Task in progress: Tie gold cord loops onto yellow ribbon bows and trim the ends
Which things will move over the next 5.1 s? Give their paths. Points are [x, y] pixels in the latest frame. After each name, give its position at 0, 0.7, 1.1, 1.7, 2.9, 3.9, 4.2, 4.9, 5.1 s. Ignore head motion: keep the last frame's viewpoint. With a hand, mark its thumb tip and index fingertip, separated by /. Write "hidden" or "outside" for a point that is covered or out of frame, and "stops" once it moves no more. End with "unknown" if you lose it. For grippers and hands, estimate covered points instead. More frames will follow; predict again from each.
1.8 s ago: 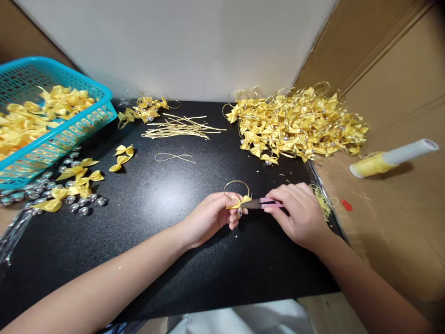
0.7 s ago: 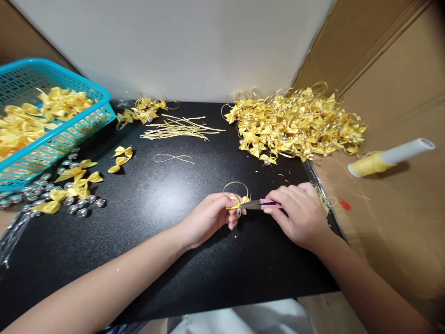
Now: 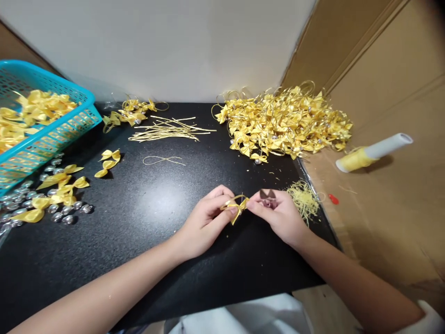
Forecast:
yellow ribbon bow with bell and gold loop: [238, 207] [239, 206] [238, 202] [239, 198] [236, 198] [220, 201] [226, 192] stops
pink thread snips: [268, 199] [267, 202] [272, 200] [274, 197] [341, 187] [370, 217] stops
left hand: [238, 206]/[234, 225] [240, 214]/[236, 198] [242, 201]/[235, 204] [234, 200]/[230, 199] [233, 204]/[230, 201] [221, 191]/[222, 191] [223, 190]/[220, 191] [218, 190]/[216, 193] [219, 192]/[220, 190]
right hand: [242, 205]/[247, 211] [245, 201]/[247, 209] [247, 197]/[248, 205] [250, 197]/[254, 198] [334, 189]/[329, 184] [219, 192]/[220, 192] [243, 172]/[239, 173] [232, 186]/[233, 196] [232, 192]/[231, 200]

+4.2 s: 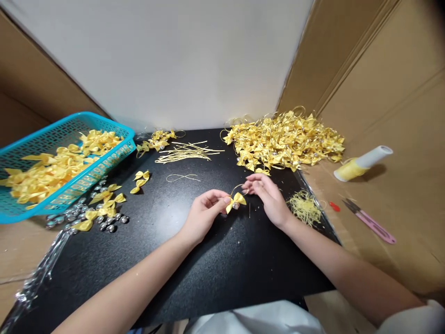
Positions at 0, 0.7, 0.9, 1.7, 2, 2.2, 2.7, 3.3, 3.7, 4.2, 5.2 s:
left hand: [233, 199]/[231, 201] [229, 199]/[228, 202] [230, 201]/[231, 200] [229, 199]/[221, 213] [233, 203]/[230, 216] [232, 203]/[229, 215] [237, 205]/[231, 214] [231, 206]/[229, 210] [232, 210]/[232, 214] [233, 212]/[236, 213] [235, 208]/[233, 216]
right hand: [249, 184]/[246, 185] [241, 196]/[242, 205] [241, 200]/[241, 207] [241, 214]/[236, 219] [240, 212]/[239, 214] [242, 204]/[243, 207] [239, 210]/[238, 211] [236, 213]/[244, 191] [233, 211]/[242, 212] [238, 210]/[239, 209] [240, 209]/[241, 214]

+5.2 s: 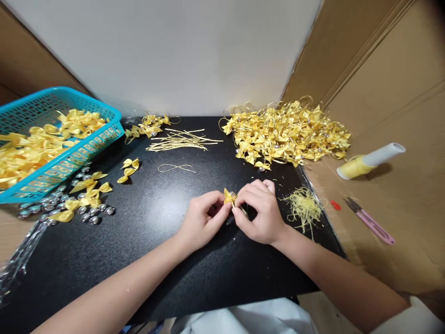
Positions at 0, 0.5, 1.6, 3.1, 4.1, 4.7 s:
left hand: [232, 204]/[229, 211] [228, 197]/[226, 206] [231, 202]/[228, 203] [220, 194]/[217, 202] [231, 202]/[222, 197] [233, 202]/[230, 211]
right hand: [238, 205]/[239, 210] [237, 202]/[241, 203] [238, 189]/[237, 192] [240, 205]/[230, 206] [240, 192]/[241, 187] [237, 190]/[238, 195]

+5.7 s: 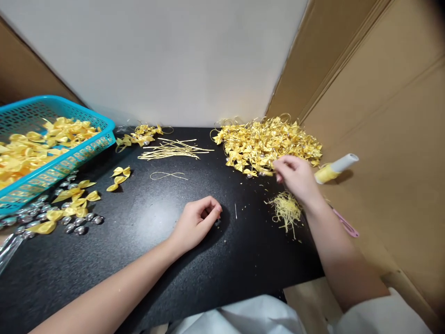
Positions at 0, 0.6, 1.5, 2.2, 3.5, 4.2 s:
white spool of yellow thread: [335, 169] [335, 169] [352, 147] [271, 170] [279, 177] [268, 183]
left hand: [221, 207]/[219, 217] [222, 208]/[219, 217] [227, 208]/[225, 206] [254, 176]/[247, 185] [130, 137]/[122, 146] [241, 184]/[224, 193]
right hand: [275, 162]/[275, 170] [263, 188]/[264, 189] [354, 137]/[358, 151] [281, 166]/[282, 171] [285, 162]/[289, 171] [277, 168]/[281, 177]

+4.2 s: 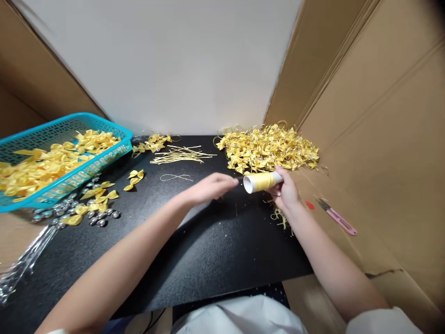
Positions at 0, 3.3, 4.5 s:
length of thin yellow thread: hidden [162, 204] [199, 198]
left hand: [240, 182]/[225, 191] [254, 201]/[253, 191] [197, 186]/[196, 159]
right hand: [273, 168]/[278, 178] [271, 167]/[278, 178] [285, 156]/[285, 168]

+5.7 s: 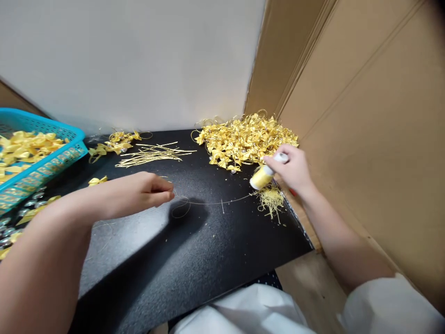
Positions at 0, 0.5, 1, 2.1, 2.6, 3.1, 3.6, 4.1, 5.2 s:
pink thread snips: [316, 200] [316, 200] hidden [270, 204] [245, 197] [326, 197] [324, 204] stops
white spool of yellow thread: [268, 171] [234, 173] [235, 174] [235, 174] [235, 174] [235, 174] [232, 174] [307, 155] [272, 170]
length of thin yellow thread: [179, 207] [179, 207] [179, 207] [132, 214] [131, 211] [129, 212] [111, 226] [124, 219] [49, 239]
right hand: [263, 157]/[276, 163] [225, 162]/[238, 164] [287, 178]/[296, 177] [268, 194]/[271, 207] [241, 191]/[242, 203] [319, 195]/[320, 197] [233, 169]/[233, 157] [308, 144]/[313, 143] [177, 220]/[181, 224]

